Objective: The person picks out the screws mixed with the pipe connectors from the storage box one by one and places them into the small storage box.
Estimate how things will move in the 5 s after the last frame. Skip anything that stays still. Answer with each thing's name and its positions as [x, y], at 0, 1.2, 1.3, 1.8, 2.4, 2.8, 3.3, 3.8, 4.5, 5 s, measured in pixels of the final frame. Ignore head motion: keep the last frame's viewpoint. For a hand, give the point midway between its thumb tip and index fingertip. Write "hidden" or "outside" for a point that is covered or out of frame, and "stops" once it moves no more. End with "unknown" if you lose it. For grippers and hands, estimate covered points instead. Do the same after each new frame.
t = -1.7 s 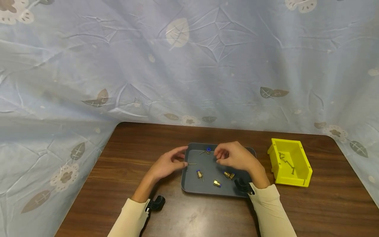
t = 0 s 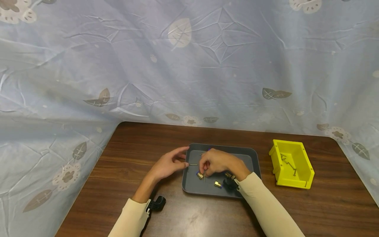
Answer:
thin metal screw: [204, 174] [210, 171] [211, 170] [214, 167] [221, 161] [231, 157] [240, 155] [253, 151] [270, 149] [281, 152]
right hand: [198, 172] [207, 166] [208, 165] [212, 163] [219, 160] [227, 157] [236, 155] [249, 153] [265, 152] [274, 152]

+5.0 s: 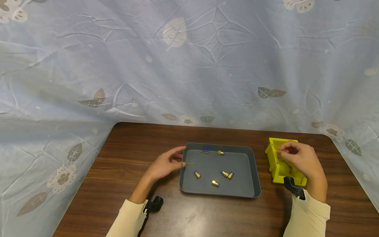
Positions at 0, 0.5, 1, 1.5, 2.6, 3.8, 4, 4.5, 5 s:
right hand: [270, 150] [277, 151] [278, 151] [278, 150] [258, 146] [229, 149] [223, 150] [214, 153] [203, 149]

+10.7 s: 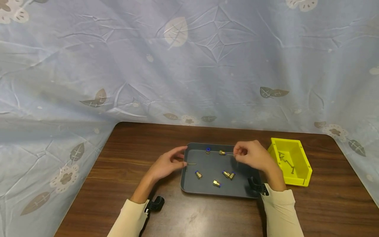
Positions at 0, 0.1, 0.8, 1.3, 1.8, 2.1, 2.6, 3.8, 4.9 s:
thin metal screw: [230, 155] [233, 155] [246, 151] [255, 149] [263, 148] [268, 148] [277, 149] hidden hidden
right hand: [227, 155] [229, 154] [242, 152] [251, 150] [258, 149] [262, 149] [271, 149] [278, 149] [245, 146]

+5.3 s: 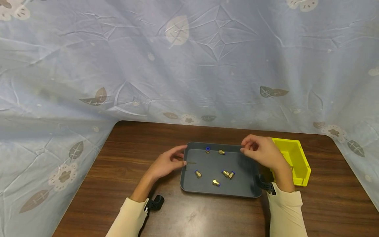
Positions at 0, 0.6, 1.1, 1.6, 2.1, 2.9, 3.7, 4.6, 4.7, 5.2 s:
thin metal screw: [191, 163] [191, 163] [191, 163] [191, 163] [191, 163] [192, 163] [191, 164] [199, 163] [201, 164] [207, 163]
right hand: [234, 147] [221, 152] [211, 156] [203, 159] [194, 158] [190, 161] [191, 162] [198, 162] [199, 162] [205, 162]

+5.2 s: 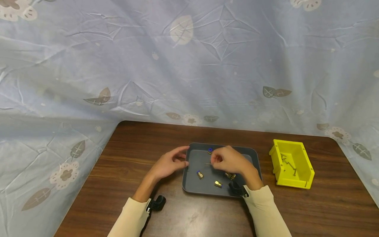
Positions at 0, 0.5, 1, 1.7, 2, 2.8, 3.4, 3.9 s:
thin metal screw: [208, 164] [214, 162] [222, 160] [236, 156] [243, 155] [263, 152] [278, 152] [284, 153]
right hand: [207, 162] [212, 161] [219, 160] [233, 156] [238, 155] [258, 153] [271, 152] [278, 151]

